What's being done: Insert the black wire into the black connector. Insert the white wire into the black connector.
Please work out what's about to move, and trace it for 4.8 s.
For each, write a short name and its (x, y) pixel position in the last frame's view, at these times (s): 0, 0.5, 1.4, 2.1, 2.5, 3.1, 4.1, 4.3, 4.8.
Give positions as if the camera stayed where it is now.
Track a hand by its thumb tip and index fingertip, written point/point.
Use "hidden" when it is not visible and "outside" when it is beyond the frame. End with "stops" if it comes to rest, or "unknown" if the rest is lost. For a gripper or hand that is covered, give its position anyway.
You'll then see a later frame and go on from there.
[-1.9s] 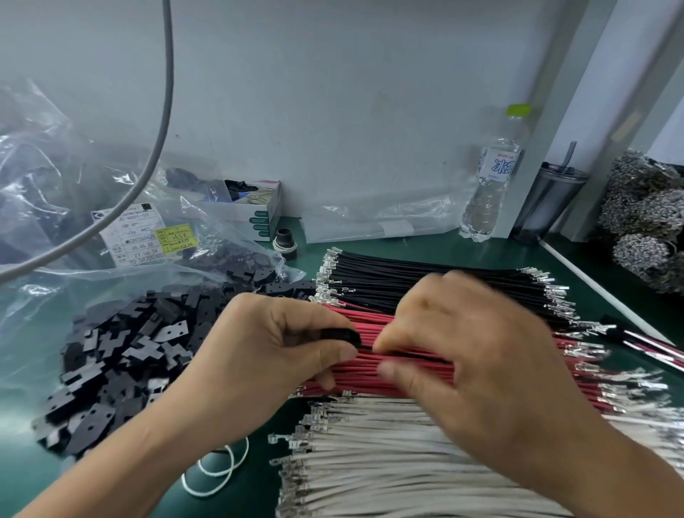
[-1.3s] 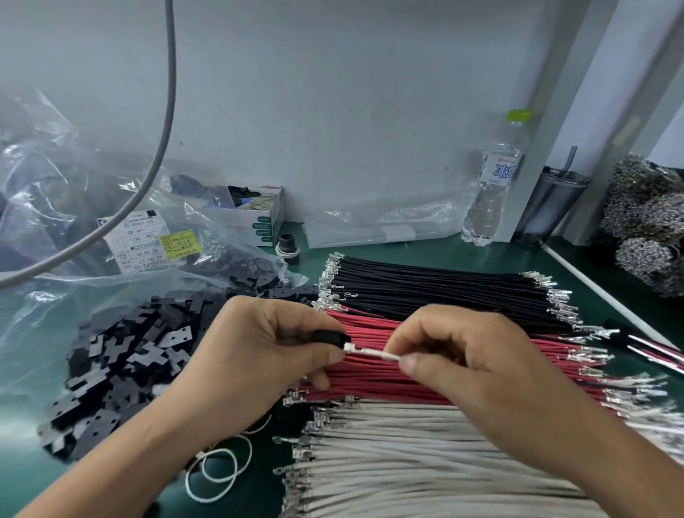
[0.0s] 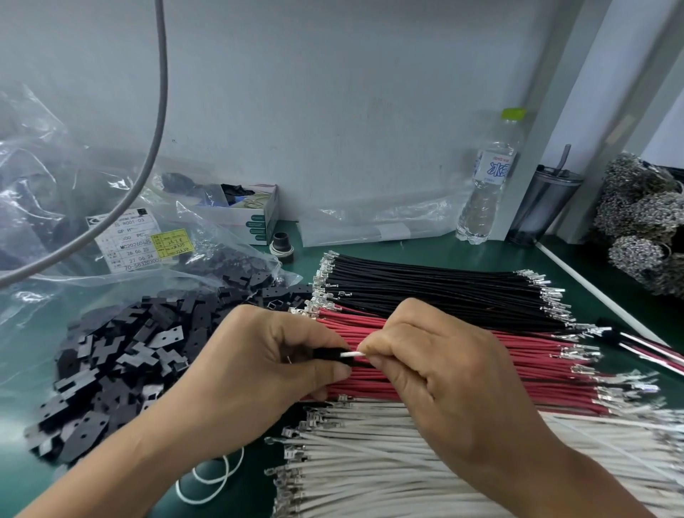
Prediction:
black connector with wires: (328, 355) (333, 352) (611, 324) hidden hidden hidden hidden hidden hidden
white wire: (353, 355) (362, 353) outside hidden hidden hidden hidden hidden hidden
black connector: hidden hidden hidden (245, 309) (238, 308) (258, 289) (325, 324) (326, 321) (330, 330)
black wire: hidden hidden hidden hidden (374, 268) (401, 308) (380, 328) (378, 329) (376, 335)
left hand: (347, 368)/(356, 352) (356, 365)/(362, 351) (271, 330)/(279, 303) (264, 309)/(273, 290) (263, 293)/(281, 277) (304, 300)/(302, 281) (341, 339)/(347, 311) (337, 347)/(344, 311) (348, 349)/(354, 313)
right hand: (369, 345)/(361, 351) (373, 340)/(380, 355) outside (390, 278)/(381, 260) (383, 262)/(378, 264) (421, 310)/(413, 309) (395, 328)/(393, 331) (393, 335)/(390, 337) (390, 337)/(389, 343)

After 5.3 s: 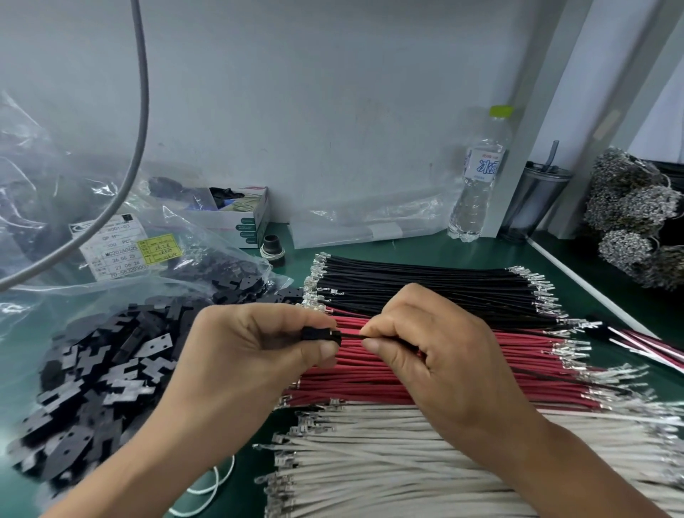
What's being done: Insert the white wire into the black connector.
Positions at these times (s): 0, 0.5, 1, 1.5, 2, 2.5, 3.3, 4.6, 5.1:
black connector: (318, 335) (321, 339) (275, 312) (289, 320) (309, 309) (309, 305) (314, 323) (310, 328) (306, 331)
black wire: (356, 336) (351, 339) (340, 332) (351, 327) (356, 312) (357, 300) (348, 311) (445, 333) (448, 333)
red wire: hidden hidden hidden hidden (357, 313) (357, 310) (350, 319) (440, 329) (443, 330)
left hand: (334, 354)/(336, 319) (334, 357)/(339, 322) (308, 317)/(308, 290) (298, 323)/(301, 309) (295, 315)/(303, 298) (294, 309)/(309, 300) (308, 326)/(318, 316) (324, 337)/(328, 319) (317, 343)/(326, 325)
right hand: (366, 332)/(365, 335) (358, 330)/(360, 336) (335, 379)/(339, 363) (339, 374)/(340, 375) (386, 319)/(361, 313) (385, 312)/(362, 303) (398, 308)/(374, 302) (313, 470)/(300, 412) (321, 456)/(316, 415)

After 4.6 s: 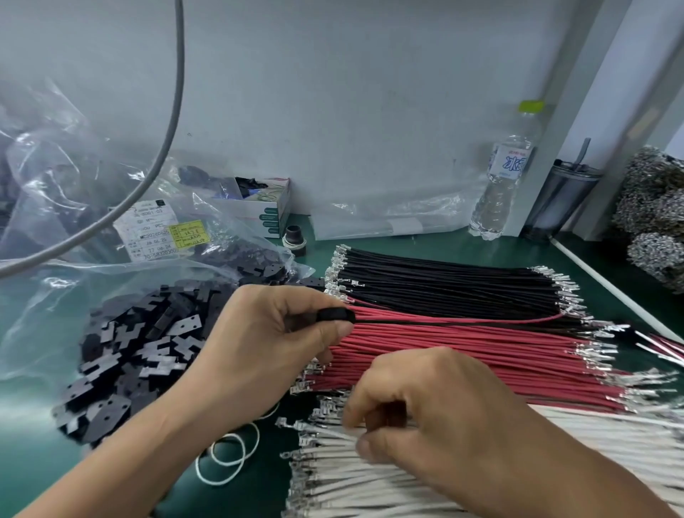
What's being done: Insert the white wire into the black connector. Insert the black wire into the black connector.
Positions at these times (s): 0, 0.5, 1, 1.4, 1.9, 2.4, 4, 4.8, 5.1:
black connector: (336, 315) (331, 318) (333, 312) (335, 310) (344, 319) (346, 327) hidden hidden hidden
black wire: (470, 326) (472, 326) (402, 319) (386, 320) hidden hidden hidden hidden hidden
red wire: (465, 321) (467, 323) (396, 311) (434, 313) (488, 316) (553, 320) hidden hidden hidden
white wire: hidden hidden (407, 307) (390, 316) (388, 320) (380, 328) hidden hidden hidden
black connector: hidden hidden hidden hidden hidden hidden hidden (256, 299) (278, 301)
left hand: (349, 324)/(353, 307) (340, 330)/(350, 313) (345, 325)/(352, 302) (346, 327)/(354, 303) (357, 334)/(364, 318) (360, 343)/(371, 328) unknown
right hand: (336, 450)/(325, 394) (345, 437)/(340, 398) (422, 322)/(413, 324) (403, 314)/(399, 321) (409, 315)/(409, 322) (391, 326)/(390, 331) unknown

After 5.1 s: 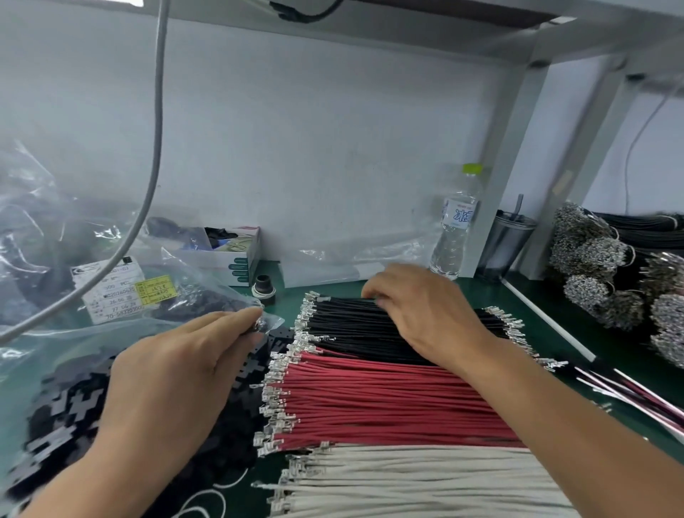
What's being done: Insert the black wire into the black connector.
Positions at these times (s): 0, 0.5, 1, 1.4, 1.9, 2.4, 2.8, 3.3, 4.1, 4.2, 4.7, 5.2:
black connector: (247, 358) (292, 362) (304, 364) (304, 367) (306, 377) (317, 385) (305, 356) (284, 347) (277, 339) (275, 337) (275, 334) (298, 344)
black wire: (353, 300) (353, 356) (353, 359) (352, 368) (343, 373) (343, 381) (348, 360) (332, 356) (340, 339) (340, 336) (349, 328) hidden
red wire: hidden hidden hidden hidden hidden hidden hidden hidden hidden (322, 384) (346, 352) (345, 349)
left hand: (257, 335)/(262, 317) (306, 376)/(311, 342) (314, 387)/(314, 352) (312, 391)/(313, 358) (317, 395)/(319, 363) (328, 405)/(333, 368) (314, 368)/(312, 342) (297, 357)/(290, 331) (288, 345)/(280, 326) (283, 343)/(276, 322) (280, 344)/(274, 319) (295, 353)/(295, 336)
right hand: (377, 297)/(364, 294) (378, 363)/(364, 351) (380, 356)/(365, 349) (377, 368)/(362, 366) (361, 371)/(348, 371) (348, 375)/(347, 377) (361, 362)/(364, 351) (323, 399)/(321, 381) (324, 390)/(322, 388) (333, 384)/(328, 383) (358, 355)/(357, 354) (366, 353)/(355, 344)

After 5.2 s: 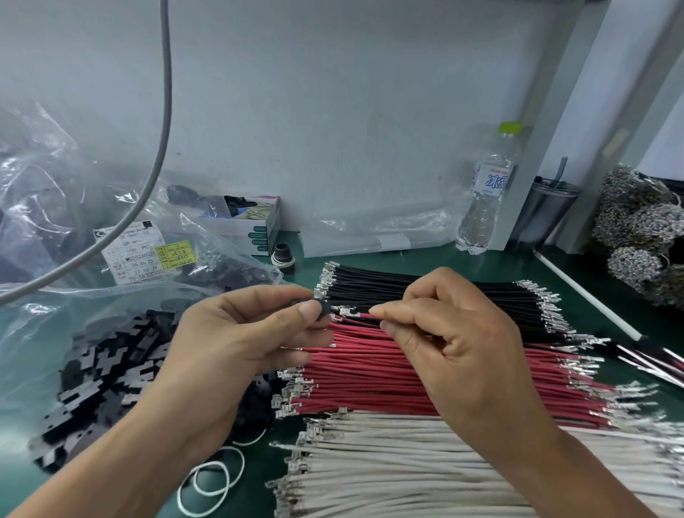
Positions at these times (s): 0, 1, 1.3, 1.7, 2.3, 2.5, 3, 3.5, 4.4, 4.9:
black connector: (316, 308) (327, 326) (329, 327) (329, 349) (322, 341) (320, 338) (315, 332) (313, 333) (325, 343) (319, 317)
red wire: (366, 315) (355, 322) (359, 330) (359, 355) hidden hidden hidden hidden hidden hidden
white wire: hidden hidden hidden hidden hidden hidden (368, 337) (362, 340) (353, 345) (371, 318)
left hand: (312, 316)/(313, 300) (329, 322)/(337, 324) (352, 348)/(348, 308) (341, 364)/(348, 337) (335, 349)/(338, 324) (333, 348)/(337, 325) (326, 349)/(329, 320) (329, 349)/(331, 319) (341, 358)/(351, 331) (304, 313)/(317, 290)
right hand: (387, 320)/(376, 310) (387, 318)/(377, 318) (373, 332)/(365, 326) (366, 352)/(372, 362) (349, 443)/(343, 402) (362, 439)/(352, 417) (385, 339)/(386, 352) (383, 336)/(384, 349) (365, 342)/(371, 351) (389, 325)/(386, 323)

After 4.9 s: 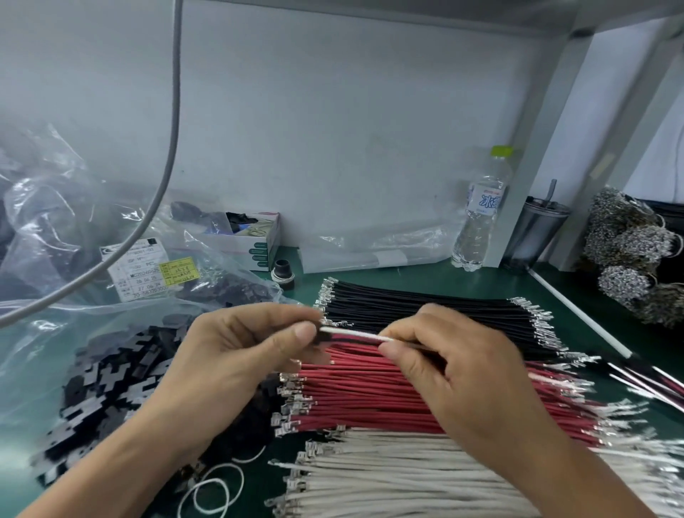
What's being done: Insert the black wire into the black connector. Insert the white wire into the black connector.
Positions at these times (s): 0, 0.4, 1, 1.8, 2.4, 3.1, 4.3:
black connector: hidden hidden hidden hidden (289, 322) (308, 343) (320, 358)
black wire: hidden hidden hidden (372, 300) (385, 304) (352, 340) (347, 356)

